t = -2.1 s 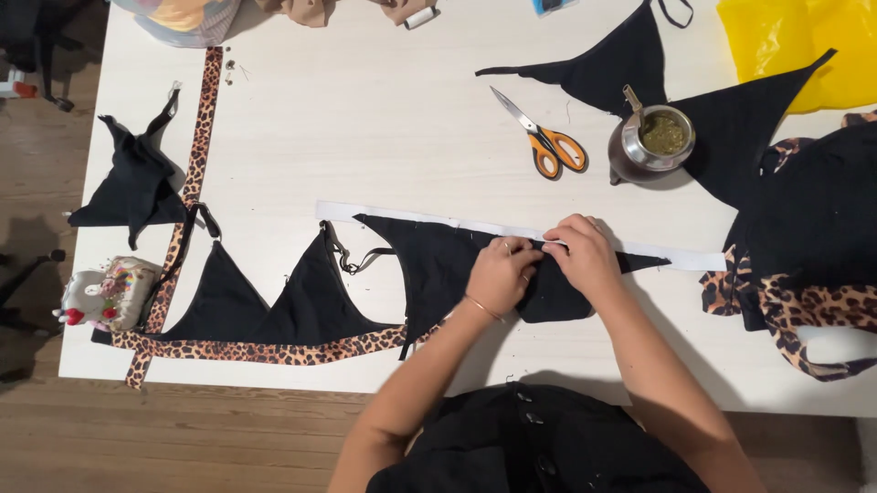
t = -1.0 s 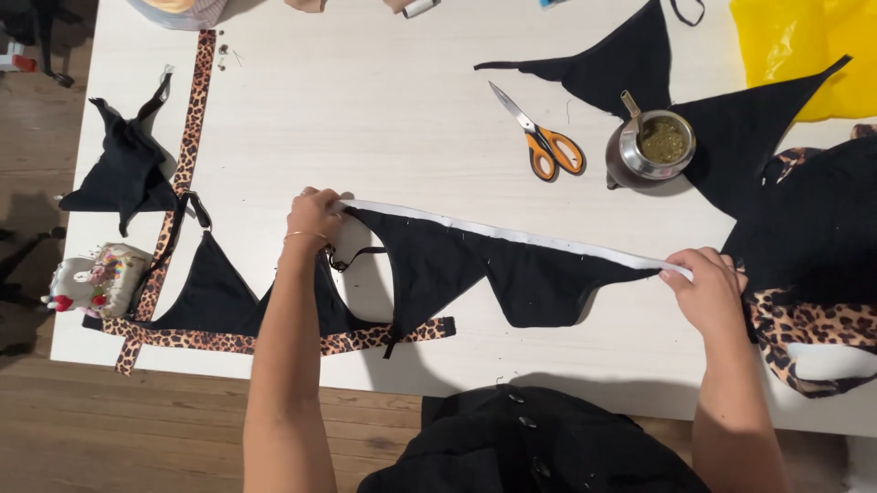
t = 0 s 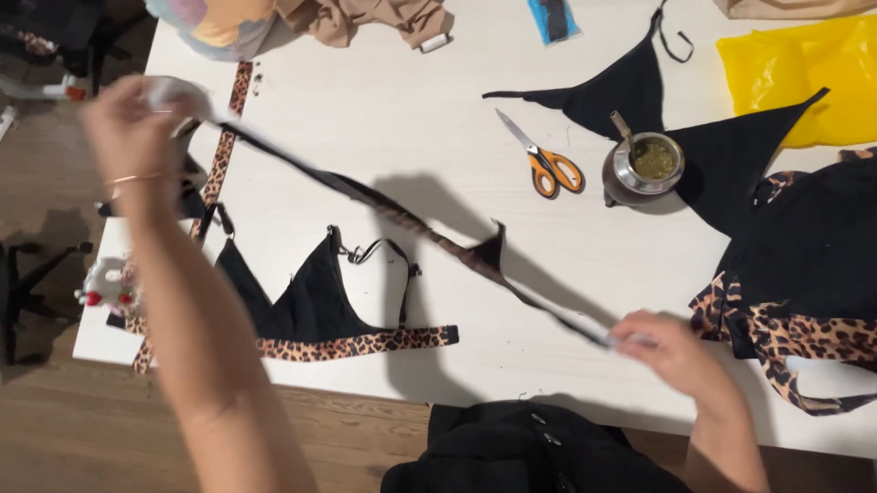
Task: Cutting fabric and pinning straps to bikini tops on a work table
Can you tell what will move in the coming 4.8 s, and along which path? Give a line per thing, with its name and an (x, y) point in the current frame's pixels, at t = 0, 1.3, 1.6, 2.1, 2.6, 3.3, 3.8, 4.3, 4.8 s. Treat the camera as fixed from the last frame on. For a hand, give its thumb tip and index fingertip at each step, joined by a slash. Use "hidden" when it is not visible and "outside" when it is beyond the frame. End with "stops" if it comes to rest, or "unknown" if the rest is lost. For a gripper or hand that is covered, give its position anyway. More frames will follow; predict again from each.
black bikini top with pinned, white-backed leopard band: (418, 226) (425, 238) (432, 249) (448, 251) (448, 251) (455, 259) stops
orange-handled scissors: (543, 160) (533, 156) (545, 175) (603, 270) (593, 382) (626, 375) (599, 361) (592, 358) (594, 353)
left hand: (192, 101)/(191, 88) (438, 326)/(443, 316) (564, 363)/(553, 314) (496, 373)/(501, 360) (515, 387)/(519, 369) (536, 307)/(533, 324) (541, 309)/(538, 318) stops
right hand: (619, 350)/(607, 340) (555, 183)/(557, 166) (546, 199)/(572, 168) (604, 311)/(605, 264) (614, 365)/(582, 365) (628, 402)/(625, 358) (620, 395)/(602, 353) (602, 390)/(594, 349) (604, 386)/(596, 347)

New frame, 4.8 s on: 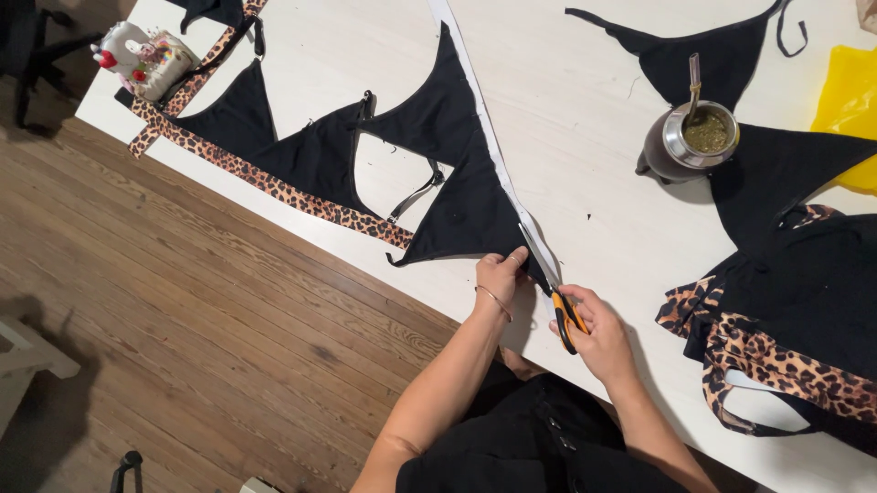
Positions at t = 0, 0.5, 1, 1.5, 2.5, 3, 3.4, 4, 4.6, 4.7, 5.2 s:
black bikini top with pinned, white-backed leopard band: (467, 164) (468, 164) (471, 162) (472, 165) (474, 164) (473, 165) (467, 161) (473, 144) (473, 144) (472, 145) (475, 152)
orange-handled scissors: (556, 293) (561, 296) (593, 284) (582, 316) (594, 348) (595, 316) (540, 249) (520, 216) (518, 220) (529, 212) (523, 196)
left hand: (525, 249)/(519, 258) (524, 250)/(518, 259) (544, 310)/(542, 310) (525, 315)/(543, 285) (516, 312)/(548, 294) (467, 287)/(480, 276) (458, 231)/(468, 213) (477, 190)/(489, 168) (476, 191)/(490, 167) (477, 190)/(490, 167) (458, 145)/(464, 122)
right hand: (552, 325)/(561, 291) (555, 329)/(565, 293) (572, 311)/(595, 284) (582, 357)/(590, 313) (594, 382)/(593, 340) (598, 348)/(598, 310) (535, 280)/(542, 247) (528, 249)/(524, 215) (522, 249)/(520, 212) (520, 239)/(539, 212) (515, 223)/(528, 196)

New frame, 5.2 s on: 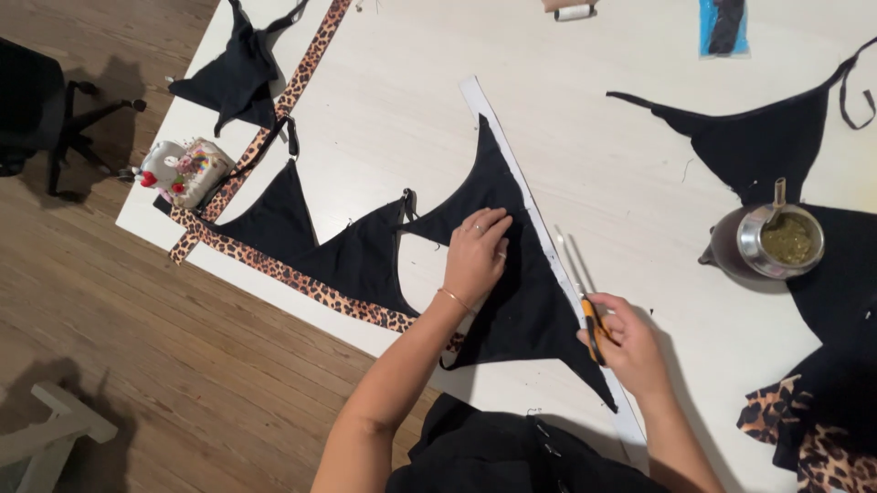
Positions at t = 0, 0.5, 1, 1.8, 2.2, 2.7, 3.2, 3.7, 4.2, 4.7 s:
orange-handled scissors: (584, 301) (554, 256) (556, 254) (557, 255) (546, 243) (543, 245) (543, 243) (533, 234) stops
left hand: (505, 241)/(510, 218) (513, 226)/(509, 190) (515, 226)/(508, 178) stops
right hand: (578, 333)/(588, 300) (560, 291)/(558, 255) (563, 290)/(561, 251) (563, 289)/(561, 255) (553, 277)/(550, 241) (550, 278)/(549, 241) (548, 279)/(549, 240) (537, 267)/(538, 233) stops

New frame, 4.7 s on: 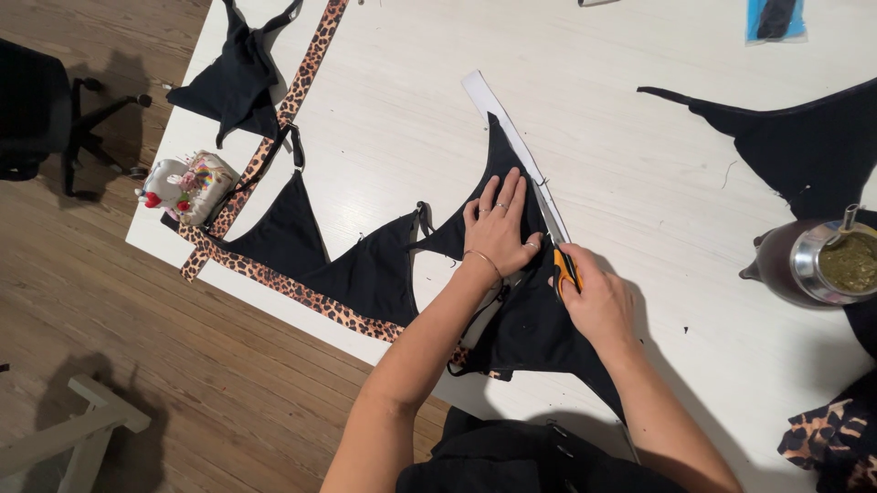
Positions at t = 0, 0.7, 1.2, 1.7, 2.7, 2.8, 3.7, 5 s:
orange-handled scissors: (558, 249) (557, 240) (617, 239) (655, 250) (647, 282) (644, 279) (676, 292) (676, 292)
left hand: (538, 240)/(522, 181) (538, 240)/(522, 180) (542, 235)/(530, 182) (617, 258)/(649, 226) (471, 128)/(474, 110) (468, 130)/(474, 112) (401, 320)/(409, 293) (498, 111)/(537, 91)
right hand: (565, 283)/(562, 244) (562, 275)/(559, 237) (596, 262)/(619, 240) (622, 270)/(654, 250) (656, 317)/(662, 291) (651, 315)/(666, 283) (703, 418)/(712, 392) (653, 437)/(639, 429)

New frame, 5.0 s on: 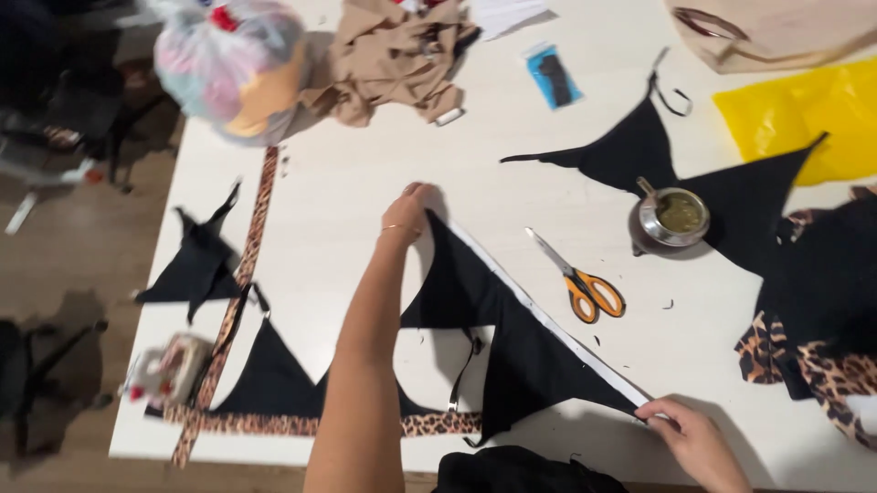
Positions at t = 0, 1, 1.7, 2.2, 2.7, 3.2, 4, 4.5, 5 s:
black bikini top with pinned, white-backed leopard band: (500, 312) (501, 298) (502, 324) (484, 328) (491, 320) (427, 269) (440, 277) (396, 326) outside
left hand: (411, 212)/(434, 188) (310, 264)/(312, 256) (357, 312)/(358, 300) (338, 296)/(334, 291) (353, 304)/(335, 300) (287, 231)/(264, 227) (335, 245)/(335, 246) (215, 289)/(216, 310) outside
right hand: (651, 418)/(638, 417) (724, 383)/(715, 379) (657, 397)/(667, 378) (633, 395)/(645, 396) (629, 386)/(634, 378) (568, 298)/(566, 301) (564, 335)/(564, 328) (607, 352)/(608, 347) (630, 459)/(620, 456)

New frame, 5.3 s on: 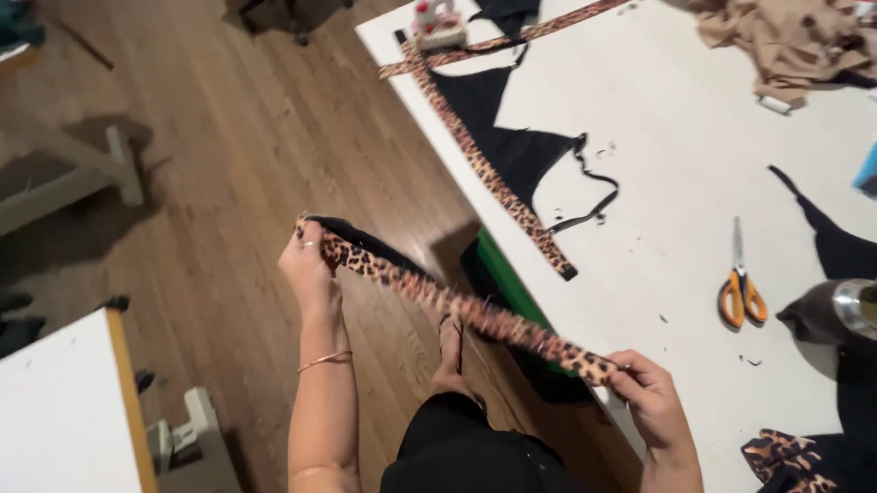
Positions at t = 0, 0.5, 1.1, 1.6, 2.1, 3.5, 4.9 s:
black bikini top with pinned, white-backed leopard band: (459, 301) (349, 345) (208, 80) (185, 29) (217, 54) (165, 210) hidden
left hand: (315, 224)/(321, 228) (194, 357)/(200, 360) (95, 78)/(101, 81) (139, 109)/(134, 110) (150, 125)/(151, 130) (391, 235)/(399, 225) (441, 90)/(409, 62)
right hand: (611, 371)/(603, 372) (546, 310)/(559, 323) (349, 95)/(352, 98) (320, 34)/(318, 8) (258, 75)/(259, 52) (477, 227)/(493, 209) (566, 237)/(566, 240)

